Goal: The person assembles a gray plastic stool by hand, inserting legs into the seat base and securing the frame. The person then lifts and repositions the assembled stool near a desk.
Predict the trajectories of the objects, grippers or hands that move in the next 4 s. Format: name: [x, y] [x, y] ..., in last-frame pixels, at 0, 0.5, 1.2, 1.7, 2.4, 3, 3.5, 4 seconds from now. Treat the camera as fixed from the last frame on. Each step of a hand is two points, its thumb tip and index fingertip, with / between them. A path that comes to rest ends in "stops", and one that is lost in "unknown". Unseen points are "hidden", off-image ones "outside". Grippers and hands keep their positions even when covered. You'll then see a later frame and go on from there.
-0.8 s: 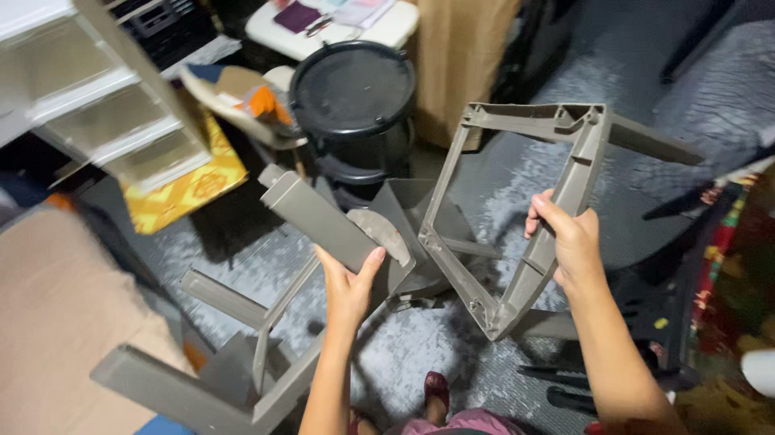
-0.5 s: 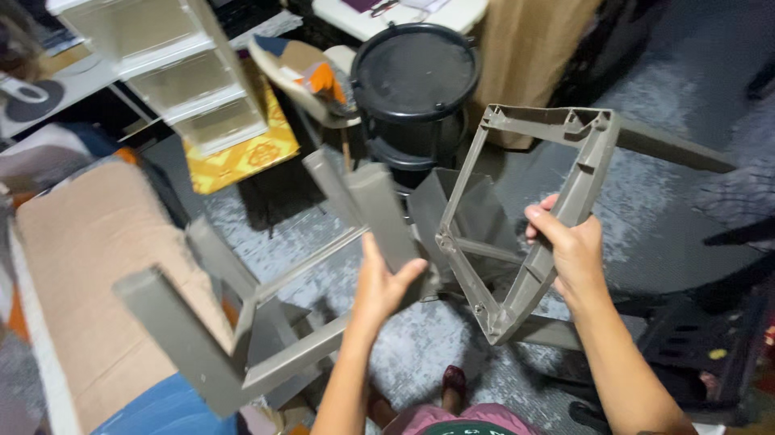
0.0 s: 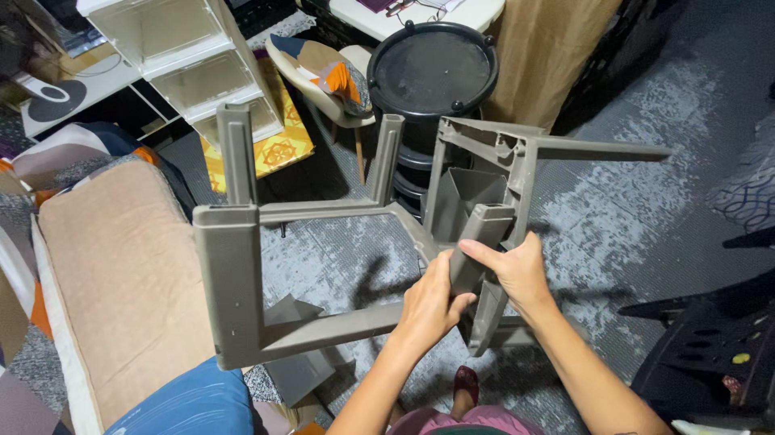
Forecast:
gray plastic frame with four thick legs: [333, 266] [299, 302] [217, 265] [223, 265] [269, 261] [278, 275] [274, 275] [246, 268]
gray plastic frame with tapered legs: [494, 220] [445, 232] [365, 283] [375, 289] [382, 277] [377, 275] [390, 273] hidden
left hand: [471, 297]/[451, 250] [428, 323]/[398, 279] [305, 311]/[283, 275] [302, 297]/[284, 264] [321, 284]/[311, 261] [321, 287]/[314, 266] [323, 282]/[313, 261] [298, 277]/[288, 244]
right hand: [465, 245]/[475, 227] [422, 257]/[436, 247] [356, 273]/[360, 272] [377, 255]/[372, 270] [379, 260]/[369, 264] [364, 256]/[359, 259] [372, 265]/[379, 255] [357, 230]/[359, 227]

